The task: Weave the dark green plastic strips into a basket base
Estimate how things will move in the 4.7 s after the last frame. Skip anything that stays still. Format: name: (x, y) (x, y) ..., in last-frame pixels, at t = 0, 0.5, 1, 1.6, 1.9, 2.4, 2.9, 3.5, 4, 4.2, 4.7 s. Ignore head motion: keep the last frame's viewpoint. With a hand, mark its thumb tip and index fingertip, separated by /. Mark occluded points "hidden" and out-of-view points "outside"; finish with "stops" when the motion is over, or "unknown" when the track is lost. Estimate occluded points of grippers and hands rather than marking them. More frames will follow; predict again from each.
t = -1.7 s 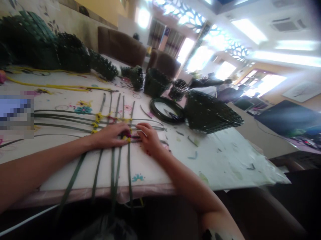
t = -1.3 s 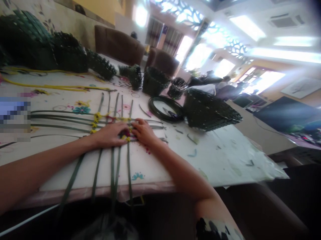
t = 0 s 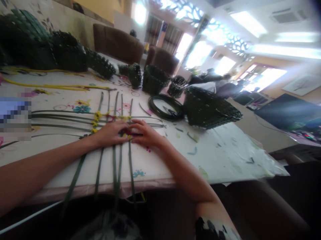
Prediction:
right hand: (130, 142)/(127, 128) (131, 152)/(128, 148) (131, 146)/(128, 147) (130, 141)/(126, 142) (129, 135)/(135, 141) (129, 132)/(133, 135) (131, 133)/(134, 135) (130, 137)/(134, 137) (130, 139)/(136, 137) stops

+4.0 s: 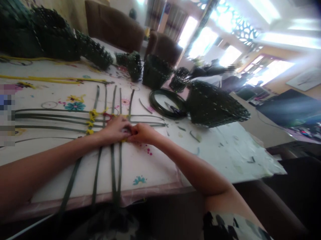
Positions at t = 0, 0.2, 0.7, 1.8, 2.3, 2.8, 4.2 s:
left hand: (129, 134)/(131, 131) (129, 135)/(130, 129) (130, 134)/(129, 131) (118, 146)/(121, 144) (122, 143)/(119, 146) (123, 132)/(120, 132) (121, 132)/(122, 129)
right hand: (129, 141)/(136, 138) (129, 140)/(136, 140) (129, 138)/(137, 140) (125, 141)/(136, 144) (124, 140)/(136, 143) (125, 139)/(136, 143) (119, 143)/(127, 141)

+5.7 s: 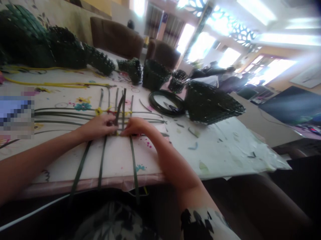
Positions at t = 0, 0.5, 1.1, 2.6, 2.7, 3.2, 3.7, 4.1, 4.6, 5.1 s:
left hand: (118, 128)/(117, 128) (117, 128)/(115, 127) (118, 129)/(119, 128) (115, 126)/(116, 122) (112, 124)/(113, 116) (103, 145)/(110, 139) (108, 132)/(104, 133) (110, 131)/(109, 131) (110, 133)/(110, 132) (109, 128)/(110, 125)
right hand: (122, 135)/(130, 136) (121, 135)/(131, 136) (117, 134)/(119, 133) (114, 136)/(120, 134) (113, 135)/(121, 134) (114, 135)/(122, 134) (114, 134)/(122, 134) (112, 134)/(121, 134) (105, 135)/(116, 132) (108, 136)/(113, 129)

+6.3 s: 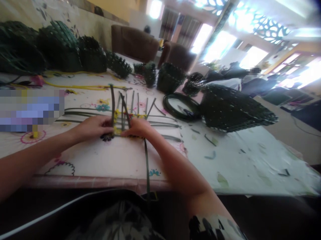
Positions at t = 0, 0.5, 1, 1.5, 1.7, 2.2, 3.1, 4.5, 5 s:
left hand: (114, 130)/(113, 129) (114, 130)/(112, 126) (115, 132)/(111, 132) (116, 133)/(123, 120) (116, 134)/(123, 123) (114, 129)/(115, 120) (134, 129)/(140, 117) (136, 127)/(142, 120) (135, 133)/(142, 131)

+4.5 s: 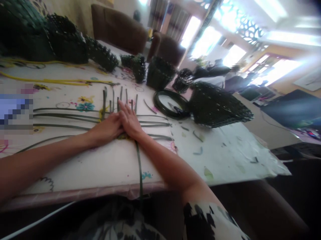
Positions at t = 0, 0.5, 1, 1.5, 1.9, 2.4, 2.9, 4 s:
left hand: (125, 128)/(132, 120) (124, 135)/(133, 132) (125, 135)/(133, 132) (125, 135)/(135, 128) (130, 132)/(131, 133) (130, 130)/(136, 127) (130, 131)/(137, 130) (130, 129)/(137, 127)
right hand: (120, 113)/(117, 103) (123, 110)/(125, 99) (134, 140)/(131, 138) (131, 132)/(134, 133) (132, 133)/(133, 133) (133, 132)/(135, 133) (137, 108)/(145, 122) (132, 138)/(140, 137)

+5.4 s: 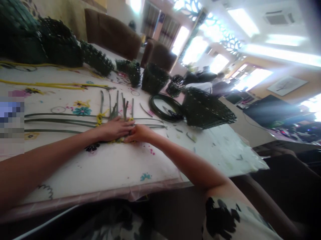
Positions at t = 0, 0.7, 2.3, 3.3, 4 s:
left hand: (127, 132)/(132, 132) (125, 126)/(132, 124) (110, 138)/(115, 131) (98, 140)/(94, 142) (101, 138)/(91, 137)
right hand: (122, 141)/(129, 139) (116, 142)/(123, 132) (122, 134)/(117, 135) (122, 139)/(127, 142) (127, 140)/(130, 141)

